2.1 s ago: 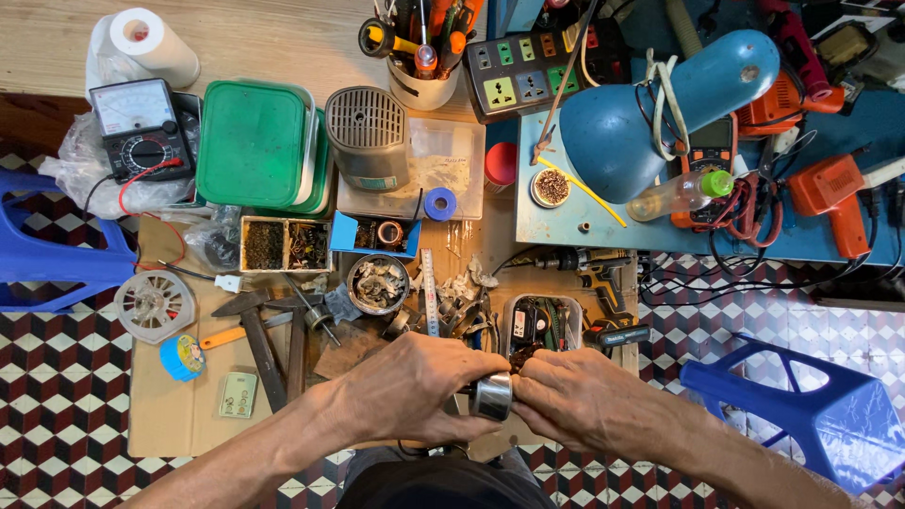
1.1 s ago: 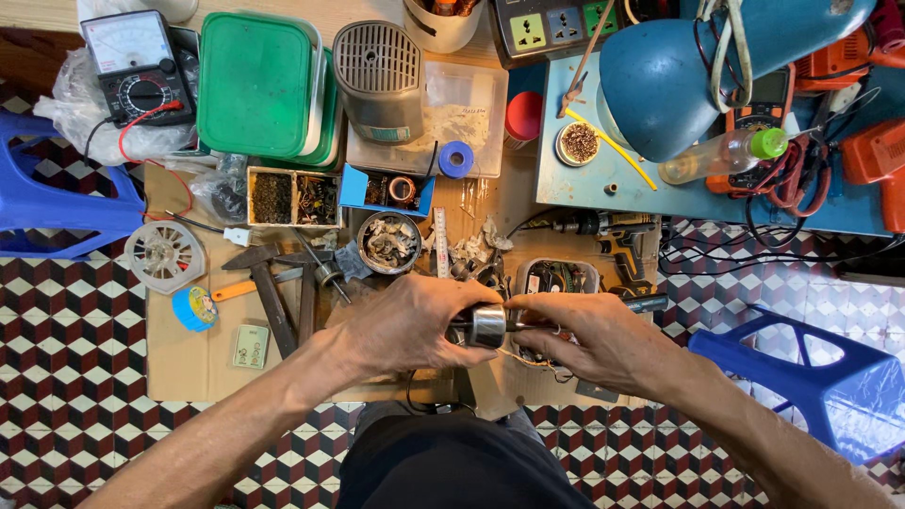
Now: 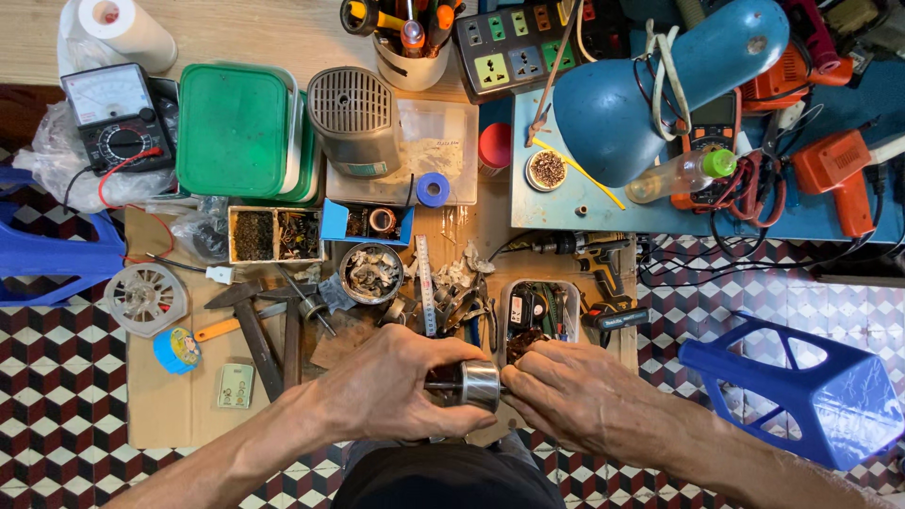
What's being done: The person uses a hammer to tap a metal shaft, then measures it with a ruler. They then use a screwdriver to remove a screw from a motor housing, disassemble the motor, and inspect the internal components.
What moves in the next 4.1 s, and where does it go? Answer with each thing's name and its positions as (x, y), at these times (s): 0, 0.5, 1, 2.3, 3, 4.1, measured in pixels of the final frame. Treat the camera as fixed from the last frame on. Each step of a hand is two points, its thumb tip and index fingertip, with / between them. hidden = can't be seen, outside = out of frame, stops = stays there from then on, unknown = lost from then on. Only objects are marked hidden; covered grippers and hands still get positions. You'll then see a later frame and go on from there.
metal motor rotor with shaft: (478, 386) (430, 342) (390, 325) (418, 338) (405, 324) (292, 448)
small metal bushing: hidden hidden (565, 311) (557, 199) (550, 206) (550, 206)
left hand: (475, 417)/(484, 366) (430, 379)/(441, 319) (400, 356)/(404, 298) (431, 366)/(429, 328) (424, 343)/(410, 304) (307, 471)/(275, 432)
right hand: (521, 409)/(514, 384) (539, 353)/(520, 338) (578, 313)/(560, 309) (560, 208)/(566, 192) (568, 275)/(577, 256) (480, 369)/(477, 357)

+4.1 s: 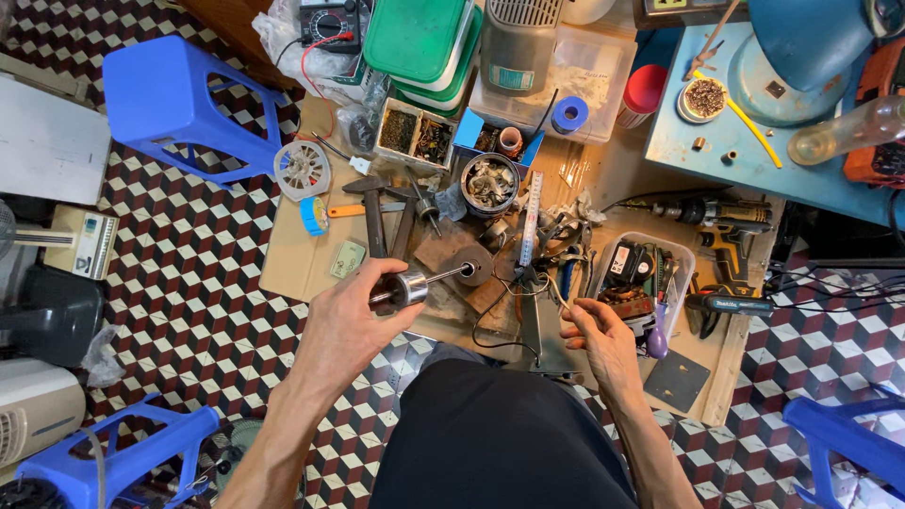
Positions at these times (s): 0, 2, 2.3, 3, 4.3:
metal motor rotor with shaft: (410, 287) (553, 232) (548, 206) (583, 199) (575, 182)
left hand: (418, 309)/(400, 270) (567, 257)/(542, 220) (559, 229)/(541, 199) (570, 211)/(584, 186) (394, 229)/(405, 223)

